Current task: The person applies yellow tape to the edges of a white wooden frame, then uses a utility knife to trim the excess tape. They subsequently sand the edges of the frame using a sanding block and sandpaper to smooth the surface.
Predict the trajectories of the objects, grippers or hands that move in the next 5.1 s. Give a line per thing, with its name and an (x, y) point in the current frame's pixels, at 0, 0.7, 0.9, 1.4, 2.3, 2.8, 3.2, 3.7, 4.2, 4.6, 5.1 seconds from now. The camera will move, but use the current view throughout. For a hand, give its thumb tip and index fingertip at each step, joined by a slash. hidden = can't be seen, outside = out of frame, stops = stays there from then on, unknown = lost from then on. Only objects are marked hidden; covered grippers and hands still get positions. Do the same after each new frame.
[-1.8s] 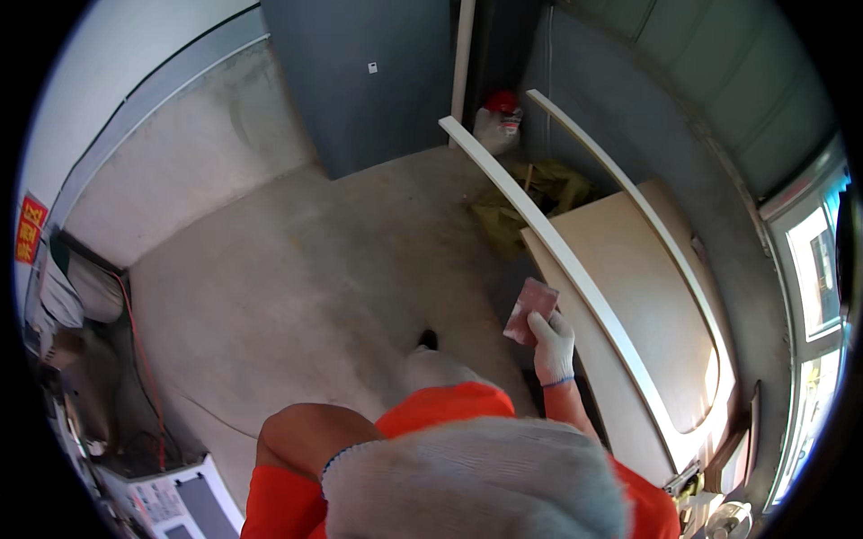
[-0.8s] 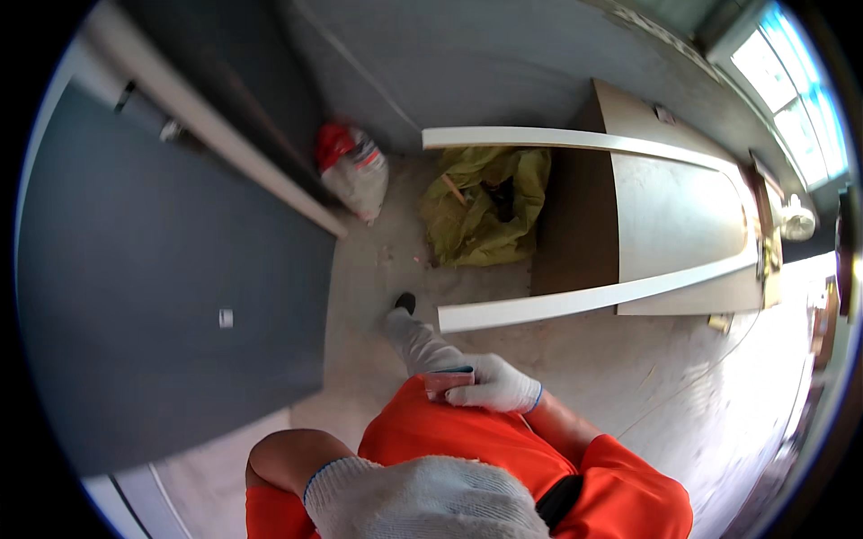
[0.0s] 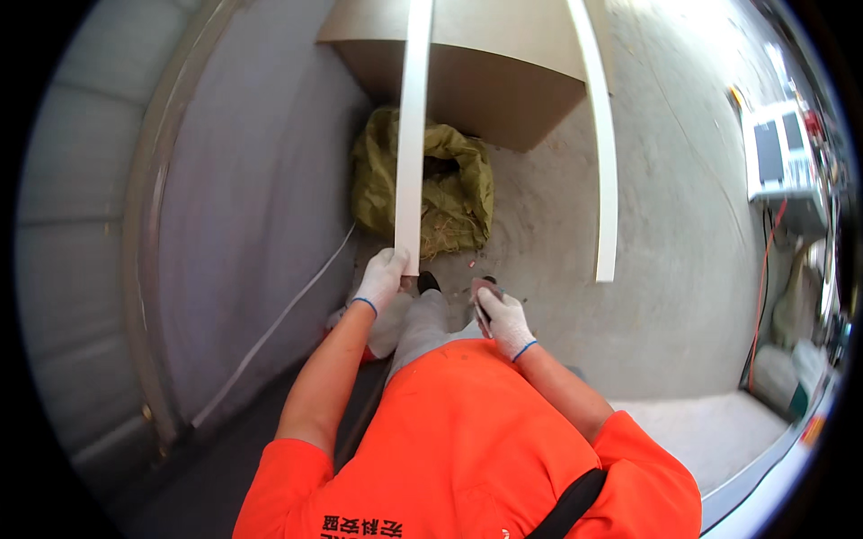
reddish-brown sandpaper with blue backing: (483, 299) (440, 272) (435, 266) (416, 263) (432, 284) (437, 283) (444, 254) (445, 252) (442, 255) (440, 275) (442, 267)
left hand: (404, 249)/(408, 263) (406, 272)/(410, 264) (401, 273)/(408, 264) (394, 235)/(406, 253) (395, 241)/(407, 254) stops
right hand: (481, 292)/(473, 301) (441, 259)/(432, 263) (435, 253)/(427, 258) (415, 258)/(402, 270) (430, 270)/(413, 268) (429, 276)/(418, 269) (437, 257)/(424, 247) (441, 247)/(424, 240) (433, 259)/(417, 253) stops

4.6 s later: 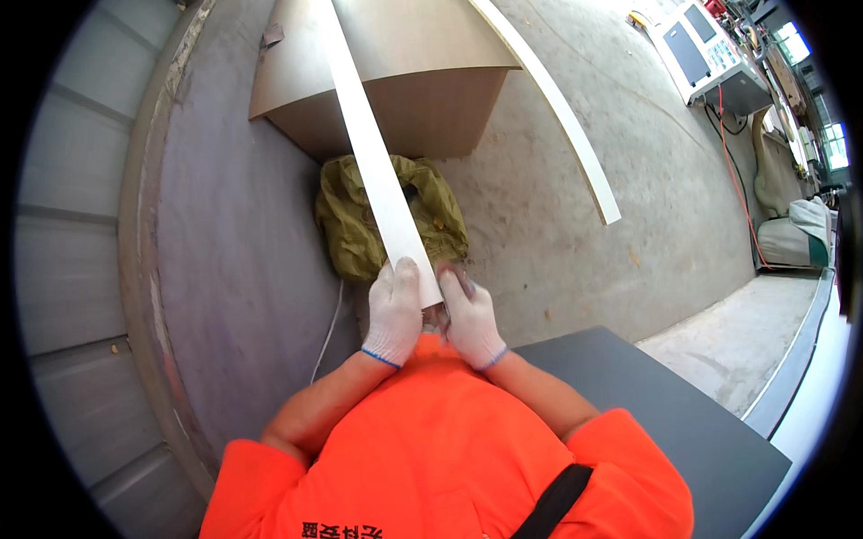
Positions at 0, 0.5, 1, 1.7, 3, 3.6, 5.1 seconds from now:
reddish-brown sandpaper with blue backing: (453, 279) (452, 271) (452, 265) (451, 281) (452, 287) (412, 236) (702, 135)
left hand: (405, 263)/(420, 272) (405, 265)/(420, 272) (406, 260)/(423, 268) (401, 263)/(418, 279) (386, 259)/(404, 282) (386, 269)/(402, 290) (613, 147)/(601, 152)
right hand: (445, 268)/(428, 267) (445, 268)/(427, 274) (445, 258)/(425, 272) (441, 271)/(425, 274) (452, 275)/(430, 277) (415, 226)/(403, 224) (703, 133)/(699, 129)

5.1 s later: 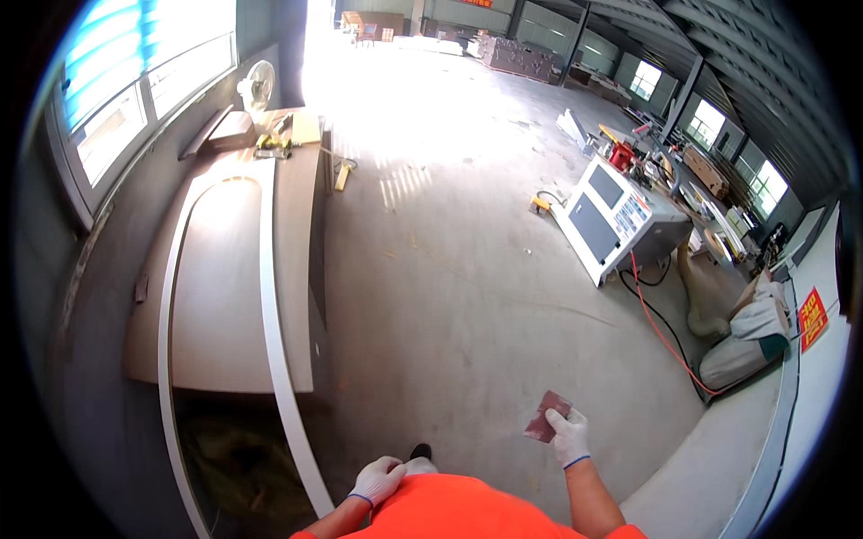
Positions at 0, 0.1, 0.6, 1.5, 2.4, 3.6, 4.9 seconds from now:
reddish-brown sandpaper with blue backing: (547, 415) (550, 384) (476, 234) (389, 139) (401, 133) (339, 123) (418, 489)
long wooden block: (280, 128) (280, 128) (280, 128) (280, 128) (271, 124) (342, 117) (418, 482)
left hand: (404, 466)/(400, 464) (434, 406)/(429, 403) (473, 247)/(472, 250) (377, 139)/(376, 147) (272, 129)/(267, 134) (359, 134)/(346, 137) (406, 466)/(413, 491)
right hand: (548, 415)/(545, 407) (552, 382)/(551, 375) (475, 230)/(471, 230) (397, 137)/(393, 136) (403, 131)/(405, 130) (348, 117)/(338, 121) (414, 484)/(412, 483)

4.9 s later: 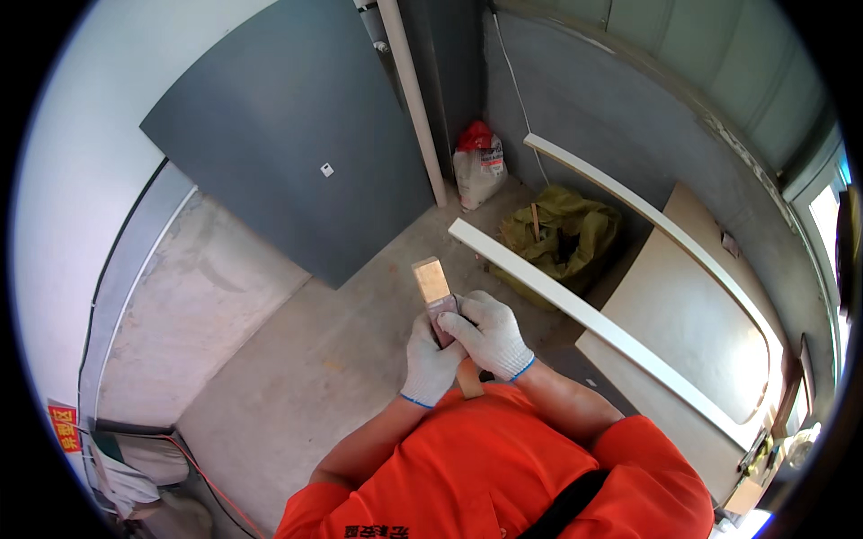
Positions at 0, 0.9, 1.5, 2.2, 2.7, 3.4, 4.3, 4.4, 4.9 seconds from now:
reddish-brown sandpaper with blue backing: (444, 318) (458, 170) (533, 179) (533, 141) (526, 124) (549, 129) (534, 115) (541, 117) (532, 117)
long wooden block: (448, 325) (437, 102) (530, 102) (532, 89) (538, 71) (552, 64) (546, 55) stops
left hand: (465, 335)/(445, 316) (455, 190)/(459, 180) (512, 157)/(527, 165) (560, 137)/(544, 140) (560, 128)/(544, 131) stops
right hand: (452, 320)/(453, 320) (445, 158)/(453, 159) (535, 175)/(546, 183) (530, 138)/(537, 154) (528, 125)/(536, 141) (542, 124)/(551, 141) (538, 118)/(547, 131) stops

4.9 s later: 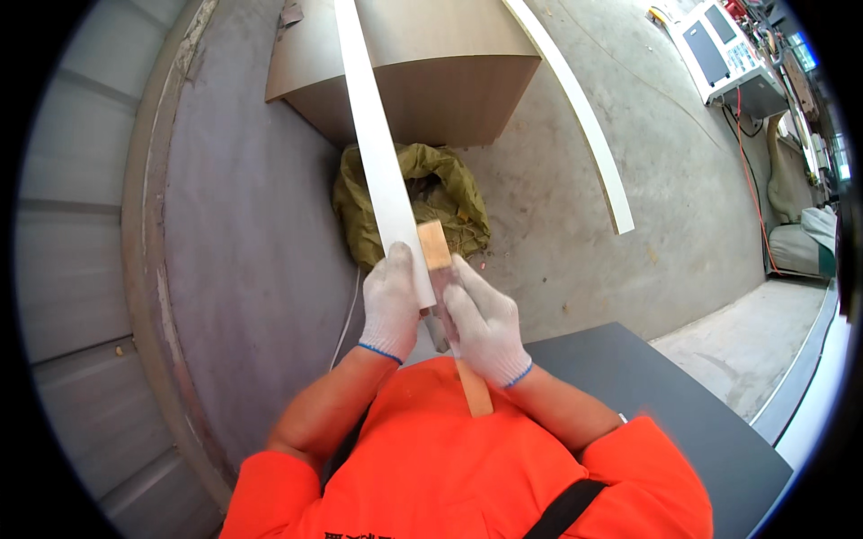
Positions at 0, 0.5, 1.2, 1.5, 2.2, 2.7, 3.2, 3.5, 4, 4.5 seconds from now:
reddish-brown sandpaper with blue backing: (444, 292) (447, 295) (435, 247) (431, 252) (432, 269) (425, 280) (422, 277) (421, 274) (426, 287) (437, 295)
long wooden block: (453, 318) (456, 320) (443, 276) (441, 275) (441, 292) (437, 302) (435, 305) (434, 302) (438, 316) (445, 323)
left hand: (397, 242)/(420, 263) (400, 242)/(424, 264) (397, 240)/(421, 263) (397, 243)/(419, 264) (386, 233)/(412, 253) (379, 235)/(406, 246) (372, 232)/(400, 244) (375, 234)/(401, 246) (384, 238)/(406, 258) (394, 241)/(416, 263)
right hand: (448, 276)/(451, 246) (456, 279)/(450, 256) (448, 258)/(450, 234) (447, 270)/(449, 238) (445, 266)/(447, 231) (437, 278)/(442, 232) (429, 277)/(439, 236) (431, 273)/(438, 232) (440, 277)/(441, 245) (446, 283)/(442, 259)

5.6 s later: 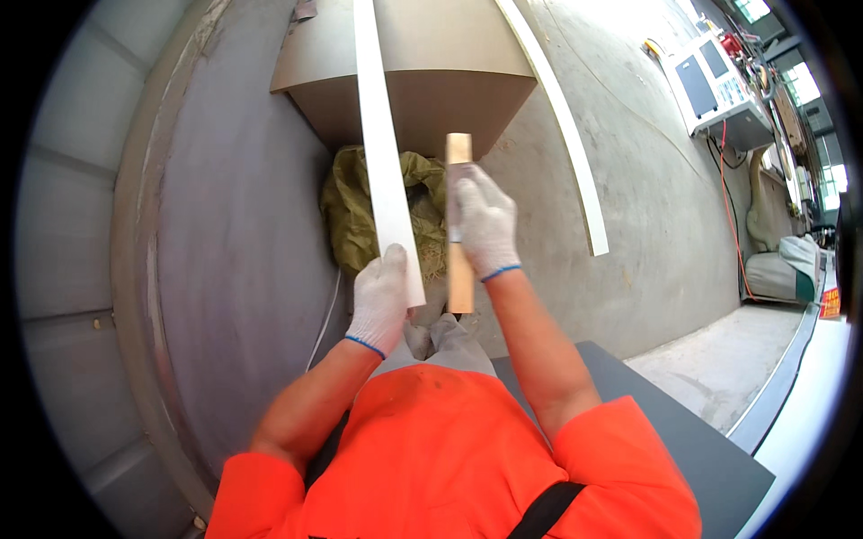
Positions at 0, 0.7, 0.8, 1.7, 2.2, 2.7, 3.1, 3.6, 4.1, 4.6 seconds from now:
reddish-brown sandpaper with blue backing: (458, 195) (495, 273) (488, 274) (430, 289) (430, 275) (423, 251) (424, 290) (419, 258) (419, 282) (418, 304)
long wooden block: (460, 222) (497, 293) (490, 296) (436, 311) (435, 301) (429, 279) (431, 317) (425, 285) (426, 309) (423, 327)
left hand: (396, 245)/(411, 271) (380, 235)/(419, 288) (380, 234)/(415, 291) (390, 255)/(403, 267) (397, 256)/(412, 272) (395, 257)/(409, 273) (388, 253)/(405, 269) (387, 255)/(401, 272) (382, 256)/(398, 274) (377, 258)/(391, 275)
right hand: (467, 183)/(460, 175) (507, 261)/(499, 249) (500, 263)/(493, 249) (437, 280)/(438, 259) (439, 265)/(431, 266) (433, 254)/(426, 251) (431, 277)/(421, 278) (430, 258)/(424, 243) (427, 274)/(425, 255) (421, 281)/(422, 260)

